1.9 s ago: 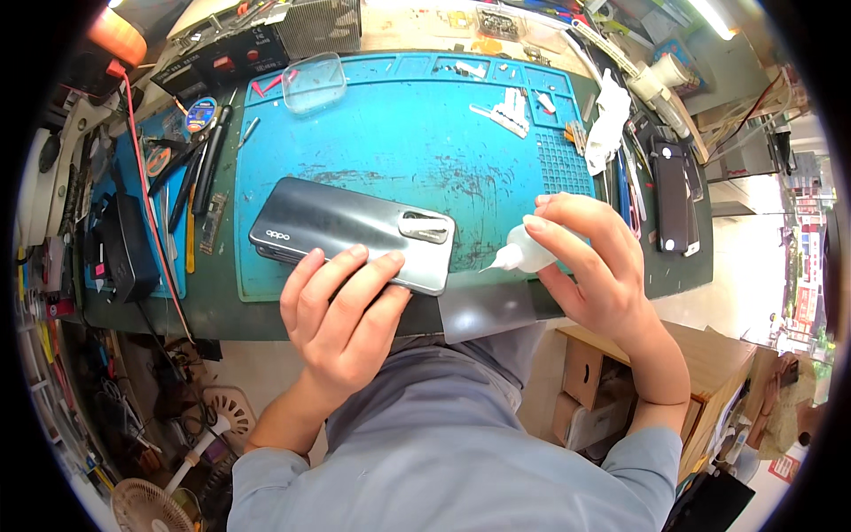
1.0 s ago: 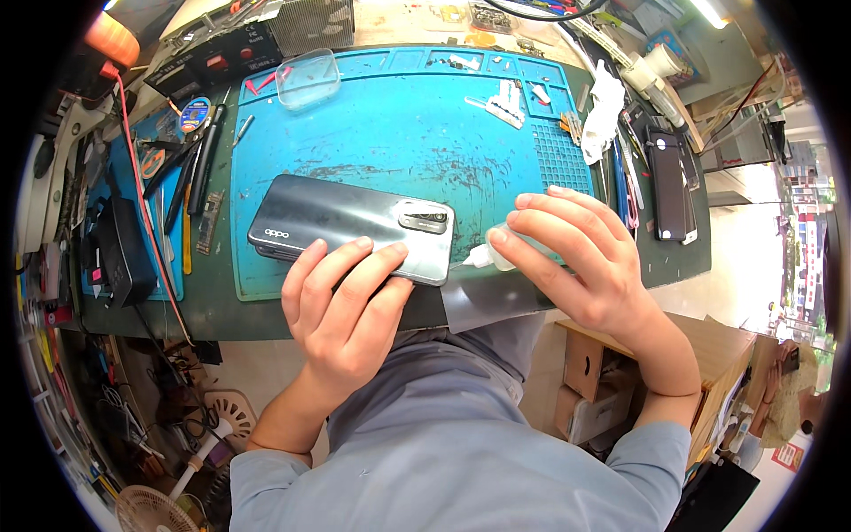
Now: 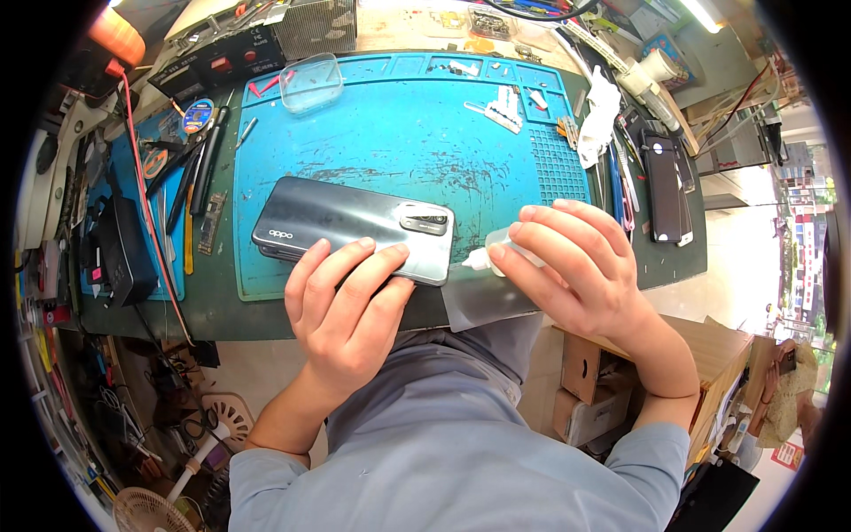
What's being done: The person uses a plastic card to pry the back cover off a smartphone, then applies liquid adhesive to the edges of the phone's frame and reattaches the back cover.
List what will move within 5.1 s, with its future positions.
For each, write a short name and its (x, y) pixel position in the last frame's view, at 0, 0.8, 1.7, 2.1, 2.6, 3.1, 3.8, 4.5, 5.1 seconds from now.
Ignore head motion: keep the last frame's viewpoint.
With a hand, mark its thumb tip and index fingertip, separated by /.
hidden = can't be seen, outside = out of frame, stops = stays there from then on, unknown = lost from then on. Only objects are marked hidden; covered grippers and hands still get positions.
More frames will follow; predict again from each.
smartphone body: (352, 238) hidden (350, 231) (359, 182) (360, 179) (363, 185) (367, 185) (358, 206) (354, 212)
glossy OPPO back cover: (352, 229) hidden (352, 204) (362, 166) (363, 162) (366, 169) (369, 177) (363, 186) (360, 190)
translucent plastic pry card: (491, 294) hidden (504, 273) (517, 208) (490, 207) (478, 223) (466, 232) (485, 252) (463, 257)
small white squeeze bottle: (509, 250) (511, 256) (405, 14) (395, 22) stops
right hand: (520, 255)/(502, 246) (516, 260)/(504, 260) (393, 26)/outside (440, 68)/(450, 46) (486, 217)/(489, 203) (493, 222)/(499, 217) (483, 235)/(492, 232) (502, 251)/(503, 230) (491, 255)/(490, 239)

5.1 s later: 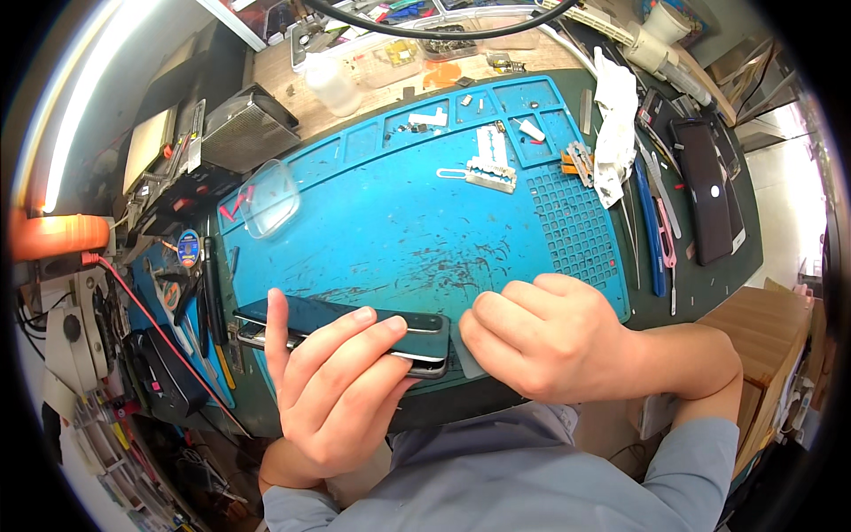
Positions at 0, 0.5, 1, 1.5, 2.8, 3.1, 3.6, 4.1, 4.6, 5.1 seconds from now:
smartphone body: (342, 350) (340, 347) (343, 347) (343, 345) (341, 350) (343, 346) (393, 353) (387, 251) (456, 237) (483, 218)
glossy OPPO back cover: (342, 325) (342, 324) (342, 324) (340, 321) (339, 326) (339, 323) (377, 327) (361, 282) (432, 241) (441, 252)
translucent plastic pry card: (471, 354) (493, 360) (472, 354) (493, 366) (479, 364) (486, 328) (519, 335) (580, 346) hidden hidden
left hand: (416, 372)/(395, 357) (404, 367)/(390, 353) (414, 370)/(395, 355) (420, 364)/(398, 349) (420, 369)/(396, 359) (415, 363)/(398, 353) (355, 366)/(317, 395) (357, 351)/(320, 348) (408, 282)/(392, 192) (441, 335)/(412, 176)
right hand: (502, 343)/(498, 329) (515, 342)/(517, 331) (497, 349)/(505, 341) (502, 343)/(483, 329) (499, 350)/(483, 329) (507, 330)/(498, 315) (457, 323)/(427, 219) (367, 332)/(386, 123) (414, 326)/(414, 133) (441, 305)/(451, 100)

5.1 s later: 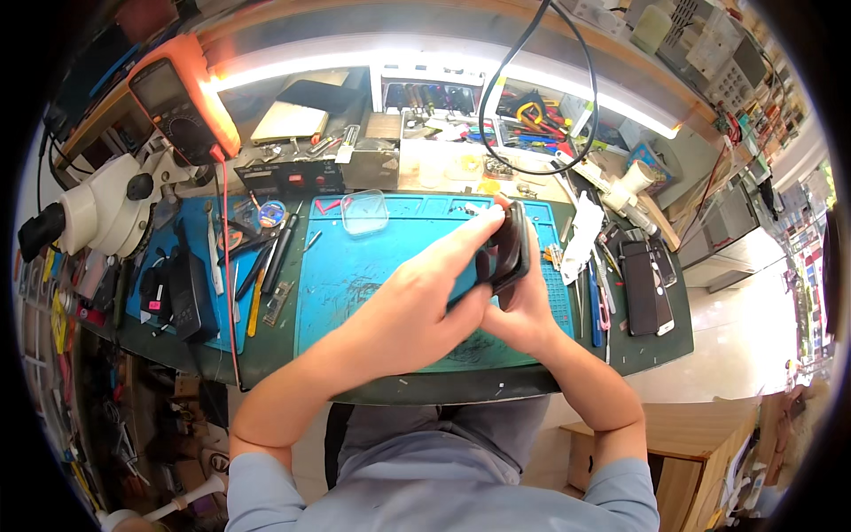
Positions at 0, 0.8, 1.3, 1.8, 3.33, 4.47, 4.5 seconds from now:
smartphone body: (512, 247) (475, 263) (501, 245) (491, 274) (524, 318) (461, 313) (461, 314)
glossy OPPO back cover: (488, 259) (450, 277) (476, 238) (459, 259) (463, 293) (379, 269) (368, 263)
left hand: (486, 288)/(497, 216) (444, 246)/(427, 207) (471, 301)/(464, 241) (443, 312)/(440, 303) (430, 305)/(426, 267) (353, 275)/(368, 267) (346, 271)/(358, 258)
right hand: (470, 300)/(506, 198) (490, 269)/(473, 204) (469, 287)/(493, 203) (451, 315)/(490, 230) (479, 357)/(543, 271) (448, 356)/(483, 270) (451, 357)/(487, 270)

